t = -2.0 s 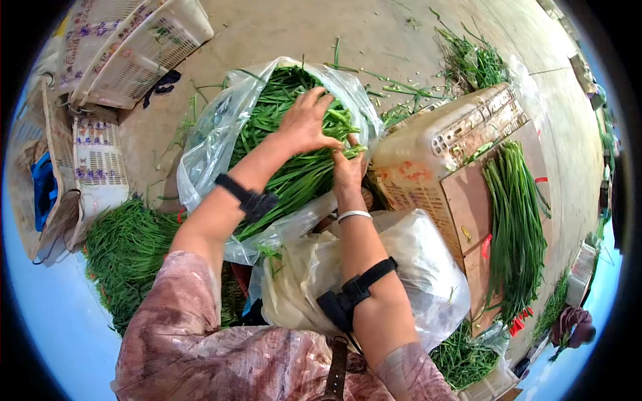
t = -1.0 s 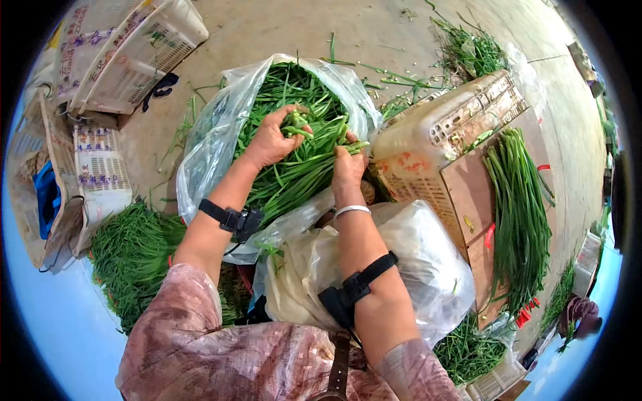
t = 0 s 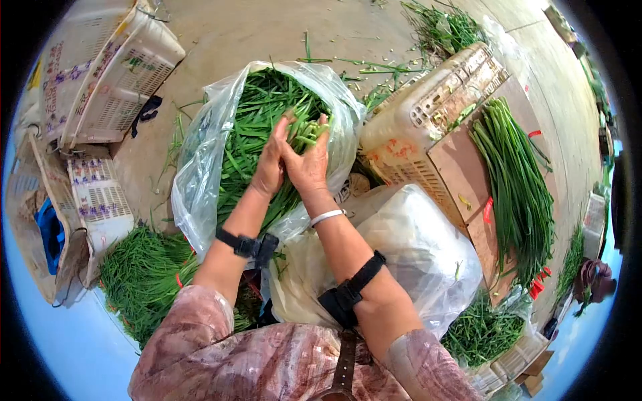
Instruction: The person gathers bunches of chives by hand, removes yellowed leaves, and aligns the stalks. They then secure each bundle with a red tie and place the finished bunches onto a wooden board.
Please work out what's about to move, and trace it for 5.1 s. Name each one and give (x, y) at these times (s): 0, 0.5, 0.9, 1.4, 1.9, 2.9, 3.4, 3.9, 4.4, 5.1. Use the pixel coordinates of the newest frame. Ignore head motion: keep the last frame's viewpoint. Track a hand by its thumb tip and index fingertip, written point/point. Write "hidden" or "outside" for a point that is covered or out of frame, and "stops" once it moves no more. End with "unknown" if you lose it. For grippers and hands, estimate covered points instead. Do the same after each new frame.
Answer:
large bunch of green chives: (293, 165) (288, 177) (297, 177) (298, 180) (264, 194) (420, 304) (529, 397) (528, 399) (467, 356) (519, 390)
left hand: (270, 132)/(293, 114) (259, 131)/(271, 125) (305, 144)/(310, 142) (297, 140)/(299, 139) (316, 159)/(310, 122) (300, 195)/(306, 176) unknown
right hand: (278, 140)/(325, 116) (290, 141)/(297, 135) (308, 139)/(320, 128) (313, 143)/(320, 135) (263, 169)/(267, 157) (566, 333)/(571, 312) unknown

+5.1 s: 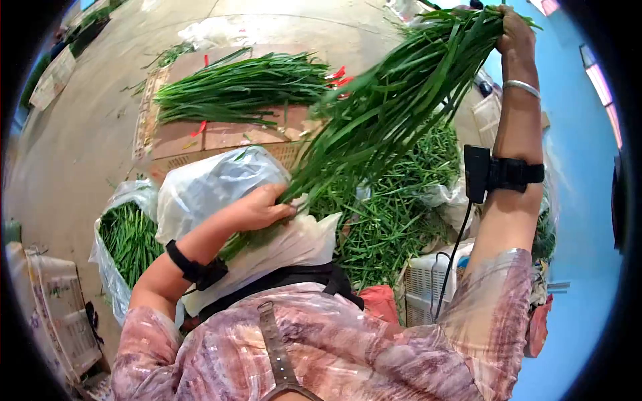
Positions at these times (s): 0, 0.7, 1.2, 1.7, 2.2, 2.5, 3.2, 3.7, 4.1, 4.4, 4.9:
large bunch of green chives: (396, 105) (454, 84) (408, 108) (327, 156) (310, 177) (312, 165) (211, 226) (211, 223) (197, 228) (202, 225) (203, 225)
few loose chive stalks: hidden hidden hidden hidden hidden hidden (322, 201) (322, 201) (344, 202) (298, 191) (319, 164)
left hand: (293, 209)/(291, 201) (305, 200)/(307, 185) unknown
right hand: (497, 3)/(492, 5) (534, 11)/(540, 14) unknown

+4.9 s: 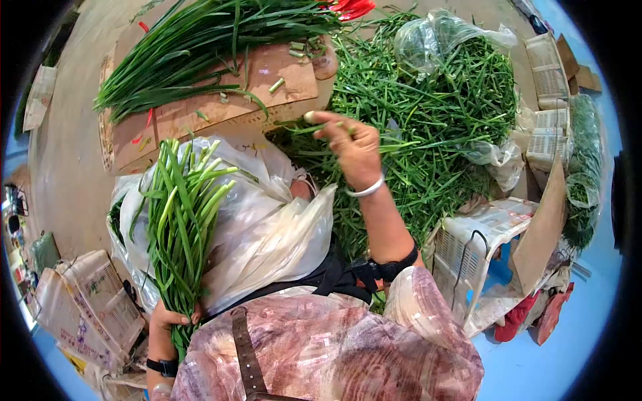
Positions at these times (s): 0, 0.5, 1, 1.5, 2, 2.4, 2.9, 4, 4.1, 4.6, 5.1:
large bunch of green chives: (181, 239) (181, 231) (181, 228) (184, 228) (186, 240) (186, 254) (198, 248) (181, 257) (172, 255) (180, 229) (184, 230)
few loose chive stalks: (311, 138) (382, 175) (373, 161) (382, 164) (471, 151) (469, 15) (142, 56) hidden hidden hidden hidden
left hand: (188, 321)/(193, 295) (188, 318)/(194, 291) (189, 314)/(194, 286) (192, 317)/(193, 288) (190, 321)/(196, 291) (192, 325)/(199, 299) (190, 315)/(202, 292) (186, 315)/(187, 292) (175, 307)/(173, 282) (180, 293)/(182, 271) (183, 290)/(185, 270)
right hand: (325, 121)/(316, 117) (457, 141)/(445, 139) (413, 139)/(418, 147) (427, 143)/(427, 146) (562, 145)/(550, 133) unknown

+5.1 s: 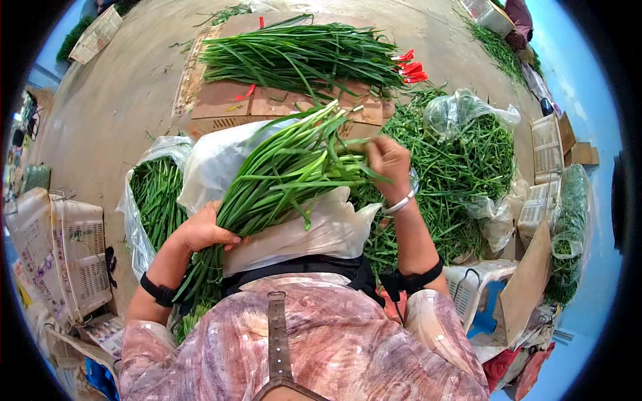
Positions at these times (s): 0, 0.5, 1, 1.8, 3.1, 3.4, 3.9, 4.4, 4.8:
large bunch of green chives: (271, 182) (276, 183) (281, 187) (271, 177) (269, 181) (273, 182) (275, 192) (271, 197) (262, 195)
left hand: (239, 238)/(247, 222) (239, 238)/(244, 217) (238, 238)/(245, 216) (222, 196)/(241, 168) (220, 185)/(241, 160) (223, 189)/(242, 172) (223, 195)/(238, 180) (224, 193)/(238, 177) (216, 194)/(224, 171)
right hand: (372, 142)/(370, 141) (335, 139)/(346, 121) (415, 135)/(423, 131) (412, 156)/(411, 157) (388, 155)/(386, 143) (450, 185)/(448, 179) (341, 140)/(332, 123) (378, 155)/(379, 155) (330, 145)/(330, 140)

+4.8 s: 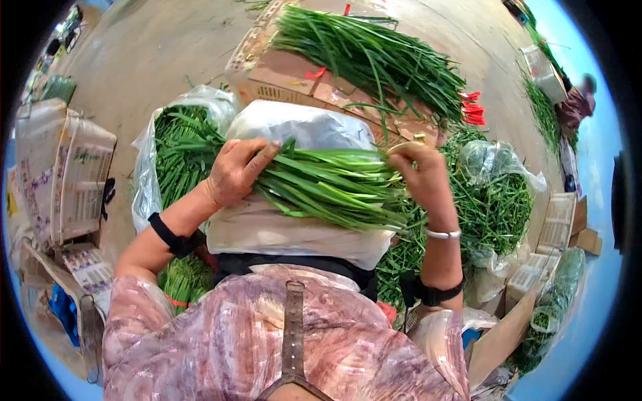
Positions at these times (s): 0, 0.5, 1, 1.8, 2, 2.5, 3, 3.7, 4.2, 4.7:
large bunch of green chives: (311, 182) (314, 167) (305, 198) (298, 182) (301, 180) (301, 180) (288, 196) (283, 206) (279, 210) (285, 205)
left hand: (261, 164)/(281, 144) (251, 167)/(279, 133) (258, 240)/(282, 228) (241, 235)/(276, 235) (240, 234)/(282, 233) (245, 235)/(255, 251) (245, 234)/(283, 240) (249, 230)/(284, 234) (240, 217)/(284, 241) (236, 212)/(289, 240)
right hand: (391, 157)/(393, 152) (405, 184)/(411, 162) (455, 145)/(451, 138) (379, 173)/(390, 146) (374, 157)/(379, 141) (439, 183)/(449, 170) (325, 230)/(328, 216) (302, 120)/(293, 111) (344, 120)/(335, 108) (307, 105)/(303, 106)

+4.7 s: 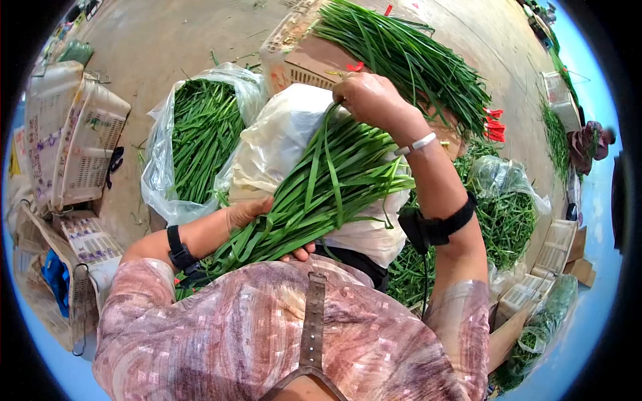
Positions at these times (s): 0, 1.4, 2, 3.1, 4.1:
large bunch of green chives: (316, 190) (300, 187) outside (523, 56) (539, 139)
left hand: (269, 191)/(314, 227) (271, 224)/(292, 226) outside/(412, 55) (502, 84)/(494, 38) (533, 134)/(517, 99)
right hand: (348, 95)/(344, 97) (337, 157)/(308, 125) (387, 103)/(385, 62) (476, 65)/(480, 47) (537, 127)/(533, 106)

